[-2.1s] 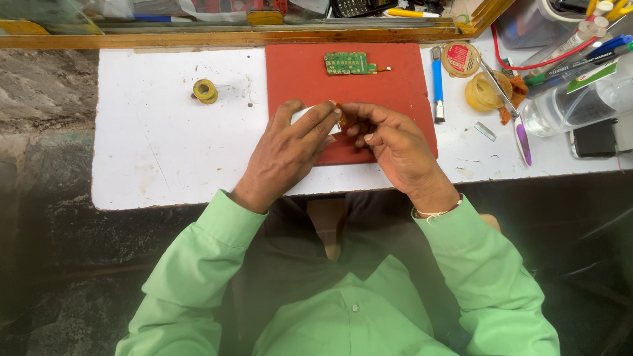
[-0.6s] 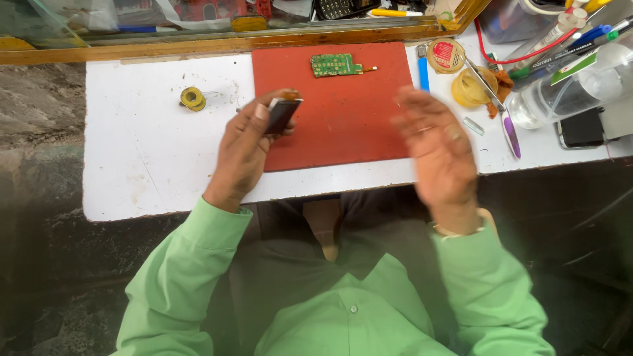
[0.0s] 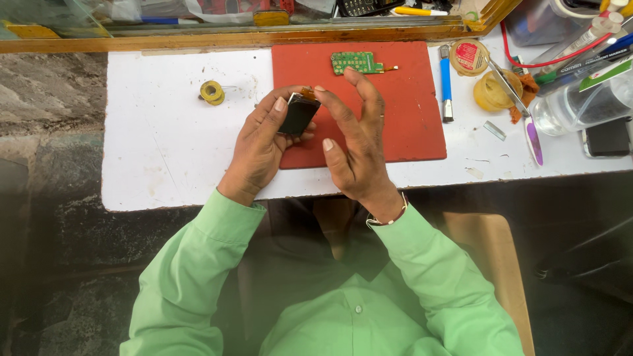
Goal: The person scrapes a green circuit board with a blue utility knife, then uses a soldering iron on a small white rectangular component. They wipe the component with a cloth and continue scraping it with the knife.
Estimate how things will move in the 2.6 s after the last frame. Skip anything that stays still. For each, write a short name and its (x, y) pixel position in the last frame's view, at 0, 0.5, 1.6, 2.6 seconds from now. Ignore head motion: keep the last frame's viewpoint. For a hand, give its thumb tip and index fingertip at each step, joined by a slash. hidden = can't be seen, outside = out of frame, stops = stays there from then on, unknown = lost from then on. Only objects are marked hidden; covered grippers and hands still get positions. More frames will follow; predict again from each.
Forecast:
small white-backed phone LCD with orange flex cable: (299, 114) (301, 116) (307, 129) (332, 148)
left hand: (278, 100)/(305, 92) (279, 102)/(305, 94) (307, 145)/(324, 129) (330, 137)/(333, 120)
right hand: (325, 140)/(322, 93) (327, 138)/(322, 96) outside (355, 136)/(353, 126)

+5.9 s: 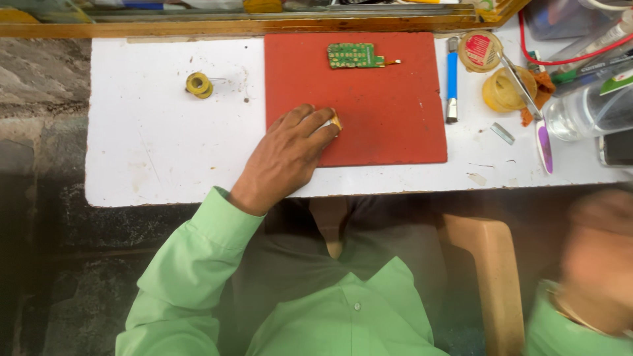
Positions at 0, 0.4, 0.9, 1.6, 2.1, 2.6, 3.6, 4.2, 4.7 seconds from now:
black corded soldering iron: hidden (421, 161) (411, 163) (408, 164) (408, 165) (407, 168) (408, 173) (409, 175) (409, 179)
right hand: outside (394, 153)/(400, 140) (379, 147)/(381, 134) (374, 145)/(374, 133) (374, 148)/(376, 135) (375, 150)/(376, 138) (378, 157)/(379, 145) (379, 161)/(379, 147) (378, 162)/(379, 148)

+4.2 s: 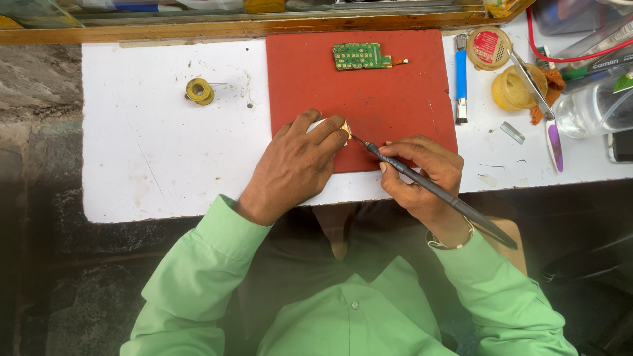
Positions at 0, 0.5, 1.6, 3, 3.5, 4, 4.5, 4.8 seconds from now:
small white-backed phone LCD with orange flex cable: (324, 132) (325, 131) (335, 130) stops
black corded soldering iron: (416, 176) (417, 179) (475, 181) (420, 153) (420, 153) (421, 155) stops
left hand: (327, 152)/(344, 133) (327, 152)/(344, 132) (325, 119)/(341, 111) (319, 149)/(349, 129) stops
right hand: (385, 162)/(385, 148) (384, 163)/(386, 149) (444, 168)/(449, 154) (383, 139)/(384, 129) (382, 141)/(383, 129) (385, 142)/(384, 131) stops

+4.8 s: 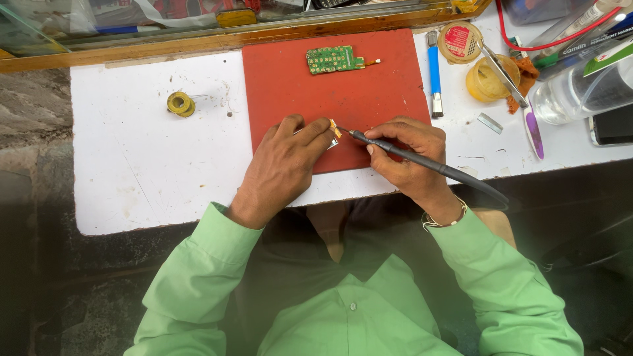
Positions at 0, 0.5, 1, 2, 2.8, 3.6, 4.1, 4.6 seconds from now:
black corded soldering iron: (408, 154) (410, 158) (412, 162) (424, 147) (405, 147) (411, 159) (416, 163) (462, 171)
right hand: (371, 145)/(370, 133) (372, 148)/(372, 136) (375, 152)/(375, 140) (391, 141)/(392, 129) (365, 138)/(365, 126) (373, 149)/(373, 137) (378, 154)/(378, 143) (426, 159)/(429, 147)

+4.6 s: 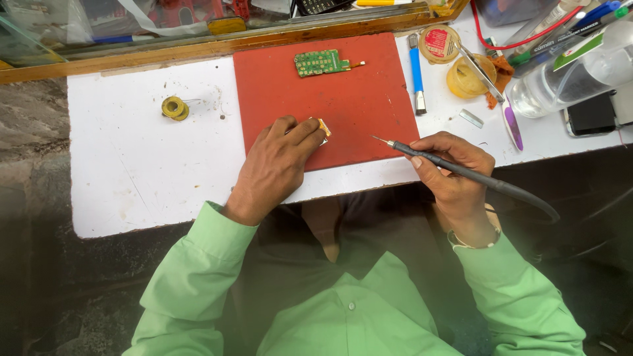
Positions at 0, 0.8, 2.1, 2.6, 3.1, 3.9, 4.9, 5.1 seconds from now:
small white-backed phone LCD with orange flex cable: (313, 134) (306, 131) (296, 128) (304, 132) (308, 136) stops
black corded soldering iron: (448, 165) (435, 163) (444, 158) (422, 163) (393, 153) stops
right hand: (413, 156)/(416, 144) (402, 153)/(403, 141) (408, 144)/(410, 132) (388, 152)/(390, 141) (357, 143)/(358, 132) stops

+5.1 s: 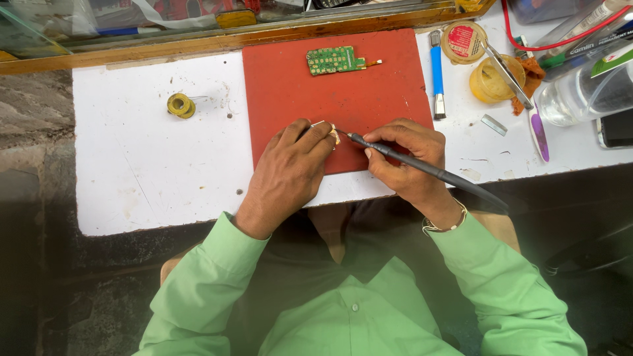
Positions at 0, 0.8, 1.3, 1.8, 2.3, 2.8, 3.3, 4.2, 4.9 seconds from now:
black corded soldering iron: (407, 159) (411, 159) (413, 162) (414, 161) (416, 162) (432, 150) (423, 148) (411, 161) (410, 163)
left hand: (317, 156)/(334, 137) (317, 154)/(333, 136) (316, 155)/(332, 137) (317, 155)/(332, 138) (316, 154)/(332, 137) (319, 139)/(324, 130) (319, 135)/(323, 122) (320, 152)/(336, 139) (321, 151)/(337, 140)
right hand: (371, 148)/(370, 138) (374, 150)/(373, 140) (377, 153)/(376, 143) (377, 154)/(376, 144) (379, 154)/(379, 145) (397, 135)/(400, 128) (387, 134)/(391, 127) (375, 142)/(376, 135) (374, 148)/(375, 138)

